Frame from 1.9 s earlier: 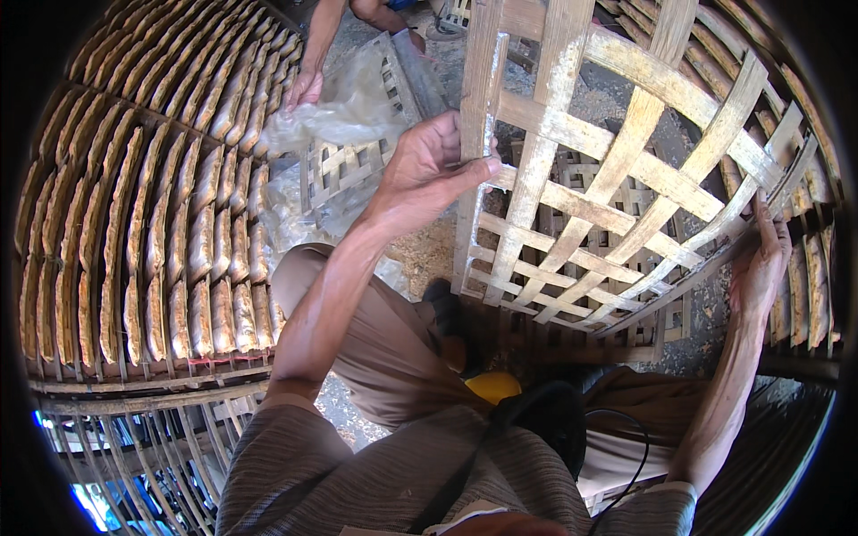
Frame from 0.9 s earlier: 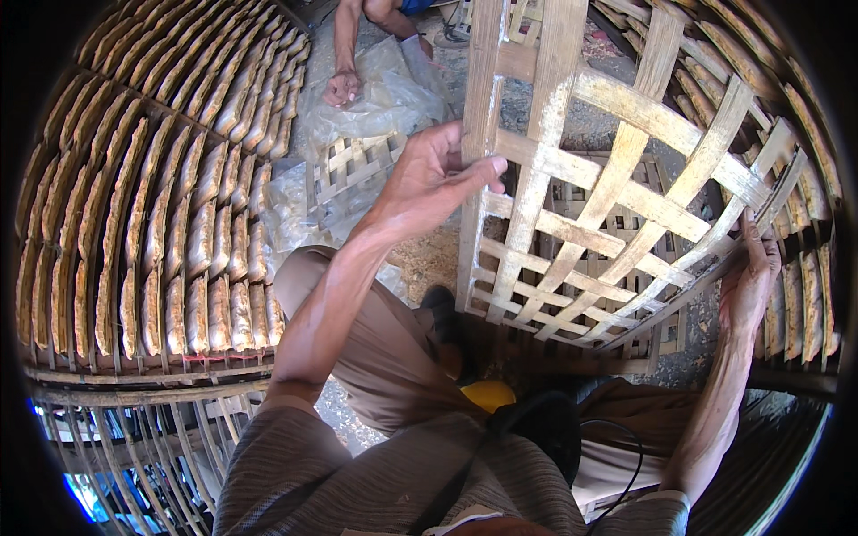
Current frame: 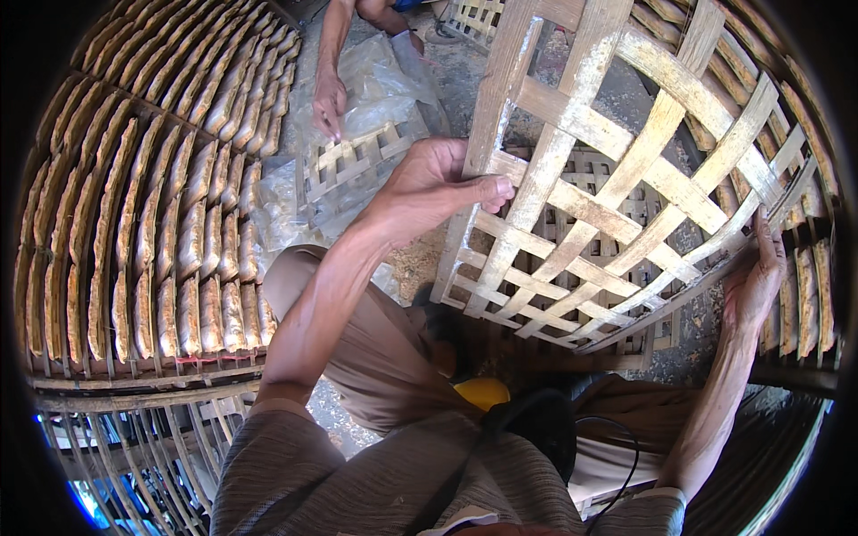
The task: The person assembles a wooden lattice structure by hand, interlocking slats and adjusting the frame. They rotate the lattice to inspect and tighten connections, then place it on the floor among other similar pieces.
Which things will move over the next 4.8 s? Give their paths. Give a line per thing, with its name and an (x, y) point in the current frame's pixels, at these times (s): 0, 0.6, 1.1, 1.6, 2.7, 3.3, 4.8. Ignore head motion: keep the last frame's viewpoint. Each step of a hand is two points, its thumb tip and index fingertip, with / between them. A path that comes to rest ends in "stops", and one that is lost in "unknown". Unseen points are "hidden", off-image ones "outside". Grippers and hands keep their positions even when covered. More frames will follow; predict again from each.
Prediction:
woven bamboo lattice tray: (627, 169) (632, 167) (632, 165) (629, 170) (586, 161) (579, 152) (577, 159)
left hand: (505, 188)/(511, 171) (498, 183)/(503, 161) (502, 190)/(502, 173) (501, 189)/(505, 167) (403, 97)/(429, 121) (400, 100)/(430, 120) (402, 105)/(427, 116)
right hand: (764, 214)/(755, 208) (765, 218)/(758, 203) (764, 217)/(759, 207) (765, 215)/(755, 197) (693, 242)/(706, 189) (696, 217)/(698, 183) (671, 232)/(675, 199)

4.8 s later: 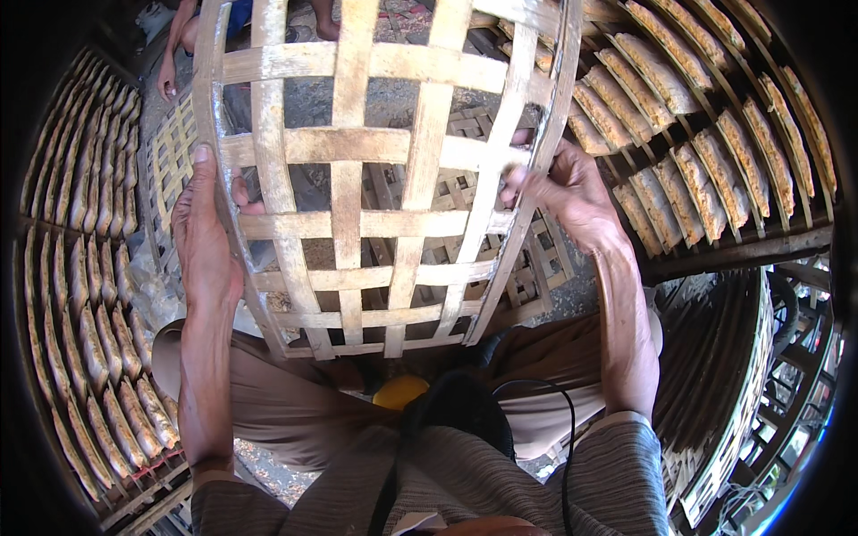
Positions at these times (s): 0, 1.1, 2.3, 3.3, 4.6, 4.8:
woven bamboo lattice tray: (386, 142) (476, 100) (415, 117) (416, 97) (378, 108) (392, 113)
left hand: (205, 153)/(235, 153) (156, 147)/(206, 128) (262, 152)/(292, 169) (260, 151)/(304, 169) (204, 150)/(249, 156) (203, 150)/(245, 160)
right hand: (514, 178)/(510, 144) (619, 119)/(596, 132) (538, 168)/(542, 131) (593, 136)/(573, 144) (576, 146)/(557, 128) (538, 159)/(537, 134)

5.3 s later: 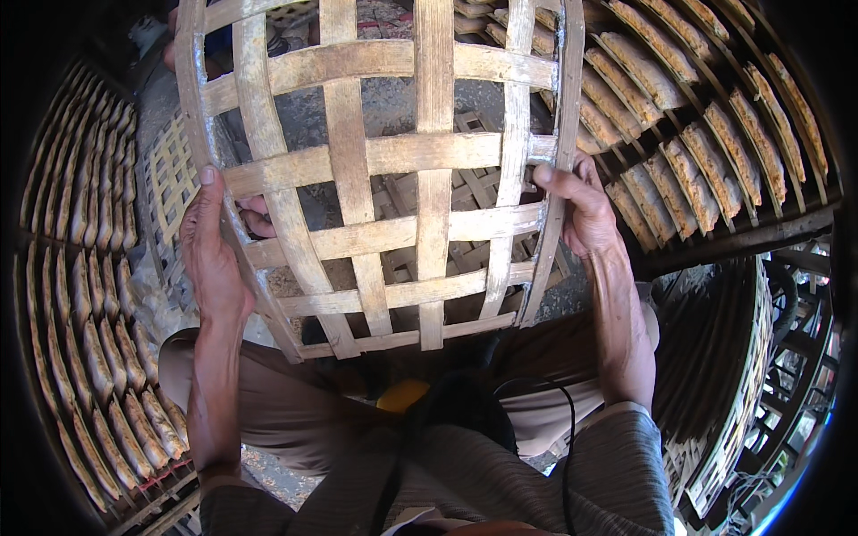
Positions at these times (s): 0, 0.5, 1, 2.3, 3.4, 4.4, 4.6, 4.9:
woven bamboo lattice tray: (382, 131) (374, 127) (378, 125) (483, 41) (392, 40) (359, 26) (345, 39) (341, 65)
left hand: (212, 177)/(247, 173) (204, 172)/(239, 166) (208, 166)/(242, 165) (274, 26)/(320, 26) (197, 64)/(249, 47) (162, 74)/(215, 51) (159, 90)/(207, 70) (161, 98)/(204, 86)
right hand: (532, 171)/(519, 151) (519, 168)/(511, 144) (524, 170)/(517, 131) (633, 169)/(619, 129) (614, 191)/(618, 147) (617, 180)/(608, 133) (589, 152)/(586, 111) (587, 167)/(574, 132)

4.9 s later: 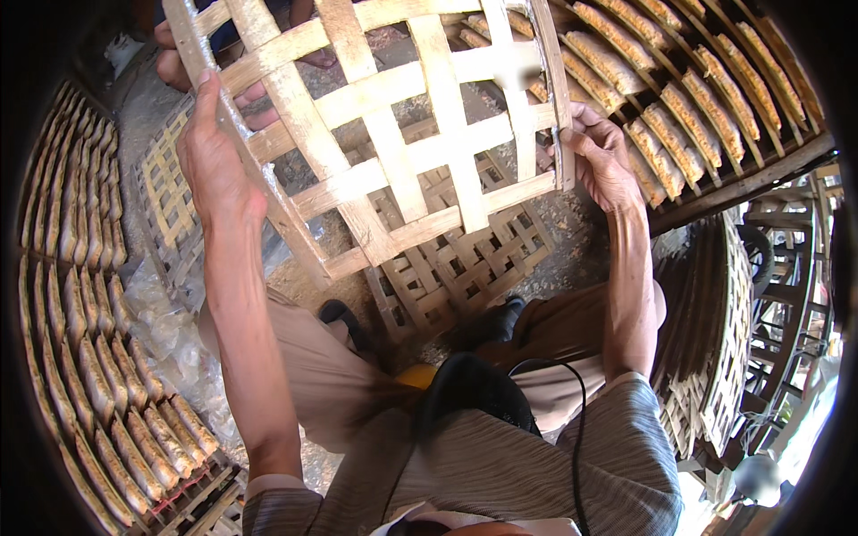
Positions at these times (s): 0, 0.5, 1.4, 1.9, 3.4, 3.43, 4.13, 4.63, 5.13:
woven bamboo lattice tray: (375, 60) (414, 93) (432, 65) (452, 67) stops
left hand: (210, 73)/(241, 72) (259, 98)/(283, 89) (345, 168)/(333, 130) (360, 170)/(349, 121) (362, 169)/(348, 121) (361, 170)/(349, 121) (352, 158)/(345, 123) stops
right hand: (565, 141)/(552, 116) (589, 155)/(569, 128) (613, 143)/(604, 138) (625, 156)/(624, 144) (620, 156)/(614, 144) (619, 156)/(612, 145) (613, 151)/(609, 142) stops

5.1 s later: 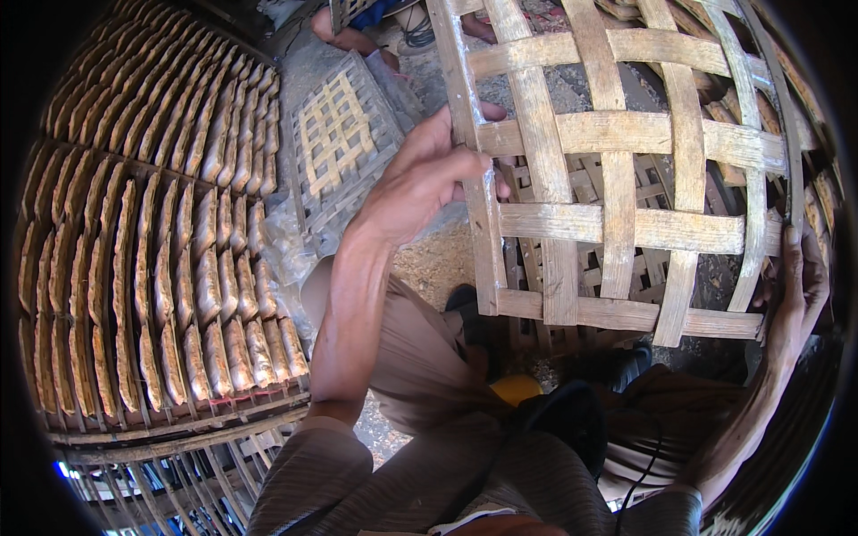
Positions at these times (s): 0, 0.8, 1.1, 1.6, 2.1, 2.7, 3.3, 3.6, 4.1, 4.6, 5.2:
woven bamboo lattice tray: (630, 72) (652, 74) (656, 73) (652, 64) (671, 117) (638, 225) (629, 208) (630, 201) stops
left hand: (504, 164)/(500, 122) (526, 211)/(532, 163) (532, 207)/(539, 152) (533, 213)/(538, 158) (504, 163)/(533, 116) (506, 147)/(482, 123) (522, 140)/(526, 105) (516, 136)/(516, 113) (515, 133)/(514, 107) (510, 132)/(507, 108) (531, 136)/(528, 128)
right hand: (787, 232)/(782, 216) (798, 239)/(797, 220) (801, 240)/(799, 220) (803, 239)/(796, 222) (827, 240)/(803, 200) (781, 208)/(767, 201) (782, 205)/(773, 193) (786, 210)/(779, 197) (789, 224)/(785, 213) (787, 224)/(783, 210) (788, 222)/(784, 204)

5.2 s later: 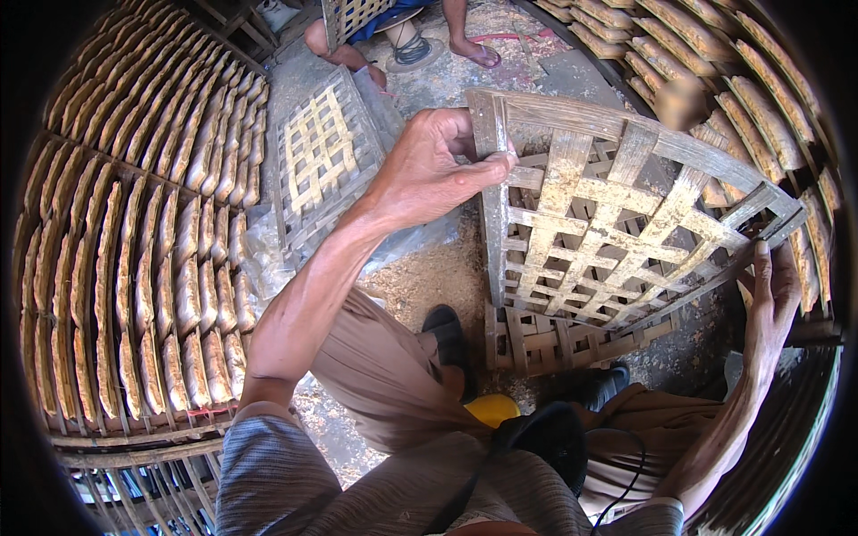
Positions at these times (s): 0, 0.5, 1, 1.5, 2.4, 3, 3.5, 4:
woven bamboo lattice tray: (610, 230) (608, 231) (605, 231) (609, 226) (625, 214) (602, 227) (613, 259) (633, 249)
left hand: (508, 166)/(506, 157) (506, 171)/(511, 156) (518, 151)/(505, 138) (503, 202)/(485, 197) (520, 147)/(513, 162) (540, 159)/(531, 176) (561, 214)/(557, 207) (580, 251)/(559, 236)
right hand: (764, 243)/(760, 226) (764, 244)/(763, 229) (763, 245)/(763, 229) (762, 246)/(765, 229) (788, 252)/(784, 234) (664, 250)/(670, 228) (633, 260)/(652, 282) (645, 266)/(654, 274)

